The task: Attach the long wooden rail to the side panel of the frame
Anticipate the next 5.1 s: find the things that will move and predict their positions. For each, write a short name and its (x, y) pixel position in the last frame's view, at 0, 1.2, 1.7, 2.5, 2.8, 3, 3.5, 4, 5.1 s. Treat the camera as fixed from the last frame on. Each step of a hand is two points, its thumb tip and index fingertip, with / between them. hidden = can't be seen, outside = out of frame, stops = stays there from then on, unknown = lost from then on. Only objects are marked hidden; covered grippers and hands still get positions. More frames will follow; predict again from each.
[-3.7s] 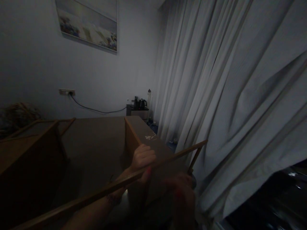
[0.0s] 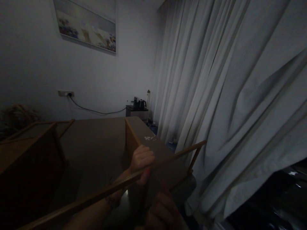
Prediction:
right hand: (164, 183)/(164, 214) (158, 190)/(149, 179) (162, 188)/(158, 178) (145, 184)/(146, 173) (163, 186)/(153, 177) (167, 181)/(163, 172) (161, 195)/(153, 199) (164, 191)/(161, 187) (170, 187)/(160, 176)

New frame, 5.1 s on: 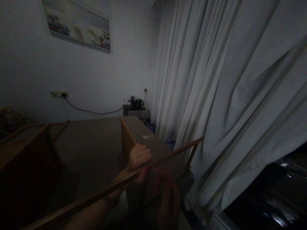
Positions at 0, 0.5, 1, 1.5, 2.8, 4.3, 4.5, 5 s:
left hand: (152, 161)/(147, 165) (144, 165)/(147, 165) (145, 164)/(151, 166) (145, 163)/(147, 168) (149, 165)/(148, 166) unknown
right hand: (167, 184)/(157, 173) (161, 186)/(157, 176) (156, 200)/(150, 197) (161, 190)/(158, 182) (160, 188)/(159, 178) (166, 179)/(164, 186) (164, 180)/(164, 184) (161, 199)/(151, 192)

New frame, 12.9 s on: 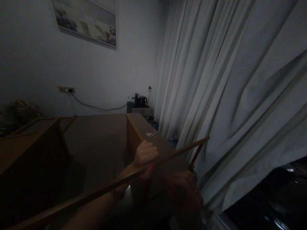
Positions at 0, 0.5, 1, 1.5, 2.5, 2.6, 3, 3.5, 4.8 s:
right hand: (170, 180)/(167, 183) (173, 179)/(169, 177) (166, 179)/(154, 201) (167, 190)/(164, 178) (171, 172)/(167, 186) (171, 173)/(167, 186) (170, 181)/(170, 187) (167, 176)/(164, 187) (169, 186)/(167, 184)

